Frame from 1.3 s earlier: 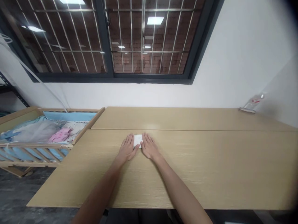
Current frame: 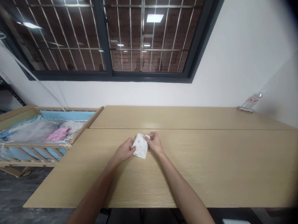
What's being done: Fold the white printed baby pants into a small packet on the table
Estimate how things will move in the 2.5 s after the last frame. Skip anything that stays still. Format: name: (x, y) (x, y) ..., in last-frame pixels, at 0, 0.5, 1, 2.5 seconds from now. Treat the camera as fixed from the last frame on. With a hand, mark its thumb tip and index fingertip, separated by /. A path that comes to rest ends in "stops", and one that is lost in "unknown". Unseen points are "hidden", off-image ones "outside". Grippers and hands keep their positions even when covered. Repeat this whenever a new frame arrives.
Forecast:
left hand: (134, 146)/(134, 140) (137, 147)/(136, 144) (147, 163)/(141, 150) (141, 155)/(137, 152)
right hand: (145, 136)/(150, 132) (144, 137)/(145, 136) (144, 137)/(143, 134) (145, 130)/(146, 125)

